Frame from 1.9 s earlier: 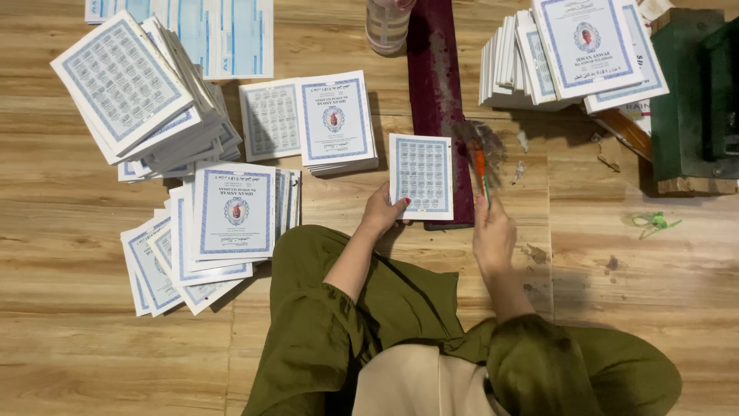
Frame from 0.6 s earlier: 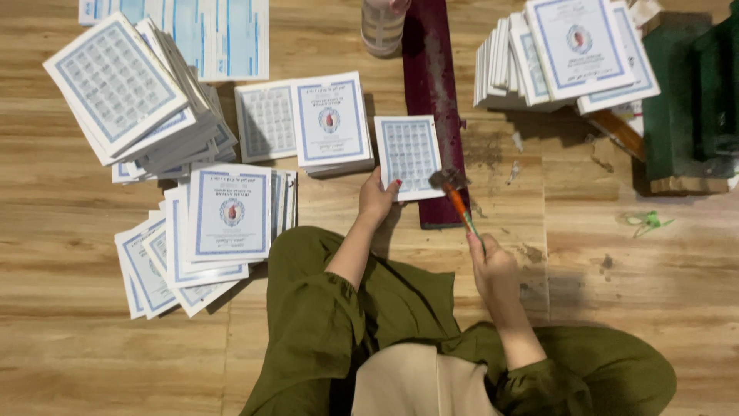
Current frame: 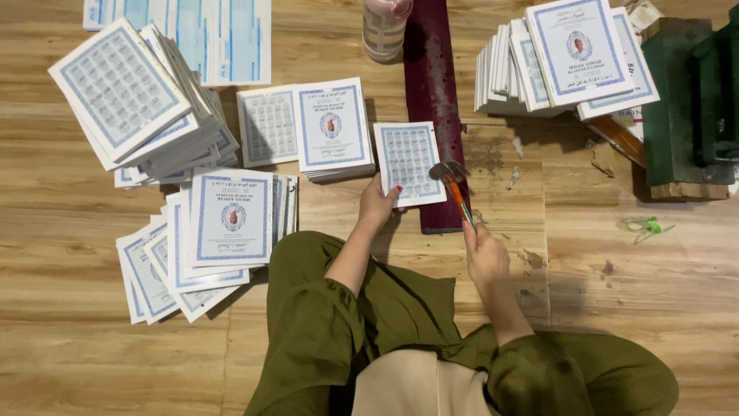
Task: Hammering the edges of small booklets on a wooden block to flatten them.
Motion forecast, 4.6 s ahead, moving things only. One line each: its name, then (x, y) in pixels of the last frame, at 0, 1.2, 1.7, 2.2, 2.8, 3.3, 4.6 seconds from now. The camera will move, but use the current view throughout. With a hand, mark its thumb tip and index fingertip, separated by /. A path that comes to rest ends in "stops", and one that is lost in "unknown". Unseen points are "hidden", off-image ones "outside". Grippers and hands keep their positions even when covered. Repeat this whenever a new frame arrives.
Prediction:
claw hammer with orange handle: (457, 198) (454, 154) (490, 203) (457, 212) (495, 202) (490, 203) (480, 190)
white booklet with blue border: (410, 164) (412, 178) (213, 208) (224, 213) stops
white booklet with blue border: (331, 125) (331, 125) (331, 125) (331, 125) (379, 133) (428, 162) (419, 164)
left hand: (400, 188)/(395, 182) (400, 201)/(395, 185) (194, 234)/(151, 220) (374, 174)/(326, 129) (376, 110)/(379, 94) (421, 184)/(395, 172) (404, 188)/(400, 180)
right hand: (461, 225)/(468, 237) (466, 185)/(462, 203) (495, 236)/(482, 257) (467, 246)/(461, 267) (499, 237)/(484, 258) (496, 235)/(485, 255) (487, 224)/(493, 242)

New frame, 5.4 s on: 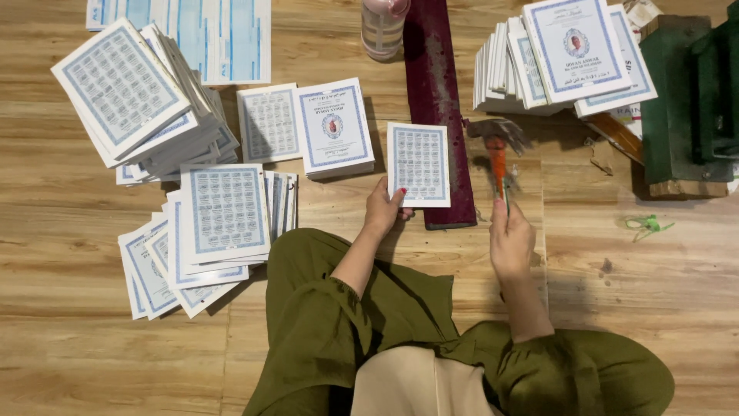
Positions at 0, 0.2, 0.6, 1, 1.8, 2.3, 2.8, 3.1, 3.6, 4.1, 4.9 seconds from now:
claw hammer with orange handle: (499, 165) (465, 180) (467, 176) (469, 175) (487, 150) (470, 200) (484, 190) (470, 183) (494, 162) (464, 151) (495, 195)
white booklet with blue border: (418, 165) (418, 165) (424, 174) (423, 175) (423, 178) (419, 161) (418, 162) (419, 164) (418, 166) (419, 166) (432, 153)
left hand: (403, 189)/(400, 182) (402, 189)/(399, 182) (407, 196)/(404, 191) (407, 197)/(405, 192) (408, 200)/(405, 197) (404, 183)/(402, 178) (403, 186)/(399, 179) (404, 187)/(401, 181) (403, 188)/(401, 183) (403, 189)/(402, 185) (408, 179)/(404, 168)
right hand: (498, 202)/(491, 222) (471, 210)/(476, 227) (472, 209)/(474, 228) (476, 204)/(477, 225) (489, 187)/(482, 208) (475, 231)/(478, 247) (490, 223)/(487, 238) (481, 216)/(478, 235) (493, 198)/(483, 220) (471, 176)/(472, 197) (503, 225)/(494, 244)

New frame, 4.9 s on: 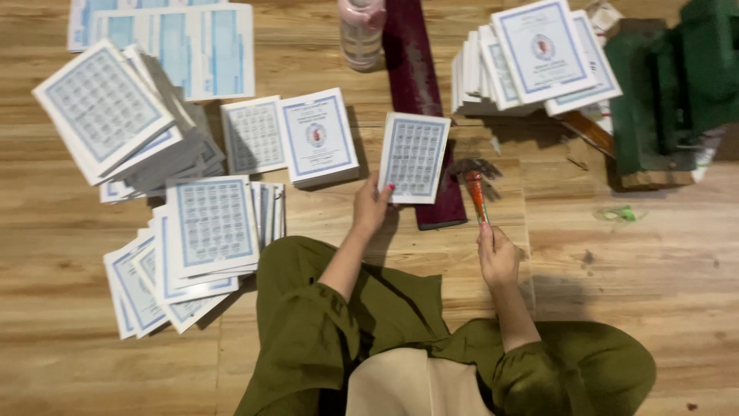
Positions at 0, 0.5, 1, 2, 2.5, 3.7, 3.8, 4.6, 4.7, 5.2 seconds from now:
claw hammer with orange handle: (477, 195) (473, 204) (464, 206) (475, 182) (454, 185) (450, 180) (465, 166) (477, 171) (470, 174) (471, 191)
white booklet with blue border: (415, 158) (413, 181) (412, 178) (406, 177) (406, 176) (410, 181) (410, 180) (393, 179) (391, 179) (405, 182)
left hand: (392, 184)/(388, 174) (393, 187)/(373, 181) (411, 200)/(396, 189) (395, 196)/(391, 190) (394, 198)/(389, 188) (397, 200)/(392, 191) (398, 201)/(394, 192) (379, 199)/(368, 190) (379, 201)/(365, 194) (391, 203)/(382, 195)
right hand: (487, 224)/(480, 243) (481, 239)/(475, 258) (473, 235)/(464, 257) (481, 216)/(477, 233) (458, 213)/(464, 231) (456, 204)/(459, 223) (478, 195)/(476, 214) (484, 205)/(477, 228) (473, 210)/(466, 231) (473, 226)/(467, 246)

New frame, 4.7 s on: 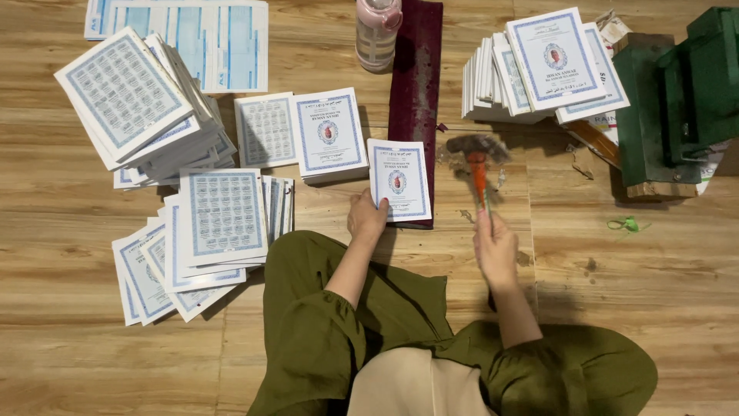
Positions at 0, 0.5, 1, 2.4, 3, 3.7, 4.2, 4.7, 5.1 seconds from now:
claw hammer with orange handle: (479, 178) (479, 194) (470, 195) (465, 180) (461, 176) (447, 177) (467, 157) (453, 207) (457, 208)
white booklet with blue border: (400, 180) (413, 184) (407, 165) (402, 170) (404, 175) (404, 176) (405, 179) (404, 165) (404, 163)
left hand: (387, 201)/(373, 193) (398, 204)/(389, 196) (391, 184)/(388, 181) (387, 191)/(383, 184) (386, 195)/(384, 189) (388, 196)/(384, 189) (389, 198)/(386, 192) (390, 185)/(385, 177) (390, 185)/(385, 177)
right hand: (481, 213)/(473, 233) (480, 229)/(473, 249) (468, 231)/(464, 238) (467, 215)/(462, 228) (467, 208)/(470, 227) (459, 205)/(459, 224) (471, 191)/(457, 208) (462, 236)/(466, 251) (463, 242)/(467, 256)

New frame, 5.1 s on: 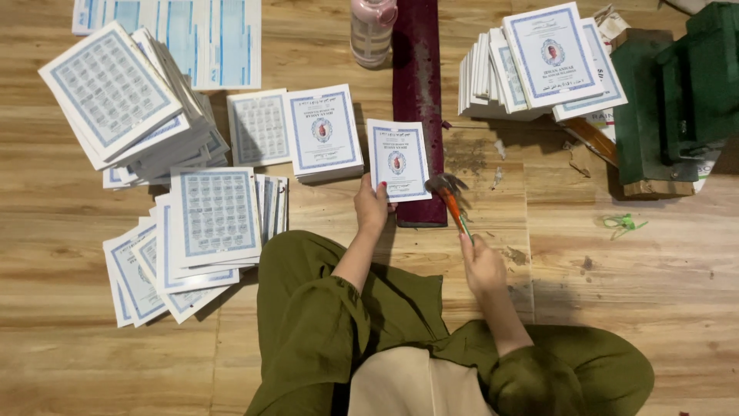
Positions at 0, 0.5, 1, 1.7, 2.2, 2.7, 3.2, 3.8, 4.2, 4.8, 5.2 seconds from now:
claw hammer with orange handle: (453, 206) (463, 209) (465, 210) (433, 220) (457, 210) (461, 190) (451, 178) (469, 176) (459, 169) (455, 156) (446, 168)
white booklet with blue border: (398, 161) (394, 155) (201, 206) (214, 210) stops
white booklet with blue border: (322, 129) (322, 129) (322, 129) (298, 131) (376, 151) (405, 190) (400, 182) (400, 180) stops
left hand: (384, 183)/(380, 175) (377, 178)/(375, 169) (189, 224)/(148, 200) (344, 159)/(267, 129) (365, 159)/(354, 157) (400, 198)/(392, 197) (392, 191)/(386, 191) (392, 196)/(384, 189) stops
right hand: (459, 241)/(463, 255) (473, 240)/(471, 252) (473, 244)/(463, 261) (446, 251)/(445, 265) (465, 247)/(458, 260) (459, 228)/(459, 239) (457, 214)/(457, 223) (468, 213)/(462, 218) (454, 206)/(455, 209) (457, 190)/(460, 205) (451, 204)/(456, 217)

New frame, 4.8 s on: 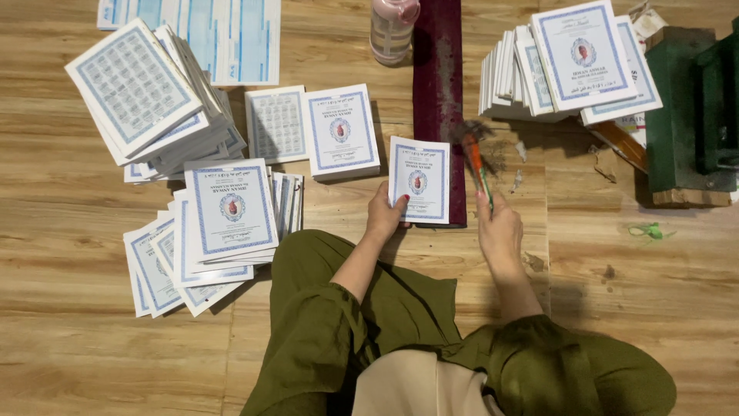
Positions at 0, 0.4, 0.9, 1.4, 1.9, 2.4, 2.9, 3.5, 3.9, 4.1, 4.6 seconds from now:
claw hammer with orange handle: (476, 158) (467, 171) (479, 198) (463, 195) (485, 191) (489, 210) (464, 206) (479, 187) (476, 196) (468, 187) (475, 199)
white booklet with blue border: (418, 180) (418, 176) (419, 176) (419, 176) (417, 163) stops
left hand: (407, 197)/(403, 189) (408, 193)/(401, 184) (407, 192)/(399, 182) (407, 192)/(400, 182) (405, 181)/(400, 172) (407, 183)/(398, 170) (404, 187)/(397, 172) (404, 186)/(399, 172) (406, 186)/(395, 169) (405, 185)/(398, 172) (408, 187)/(400, 173)
right hand: (477, 194)/(479, 209) (470, 208)/(475, 222) (472, 234)/(469, 238) (469, 230)/(469, 242) (488, 231)/(481, 246) (487, 248)/(485, 262) (469, 239)/(470, 254) (483, 226)/(479, 239) (474, 230)/(475, 236) (476, 220)/(475, 235) (477, 235)/(475, 242)

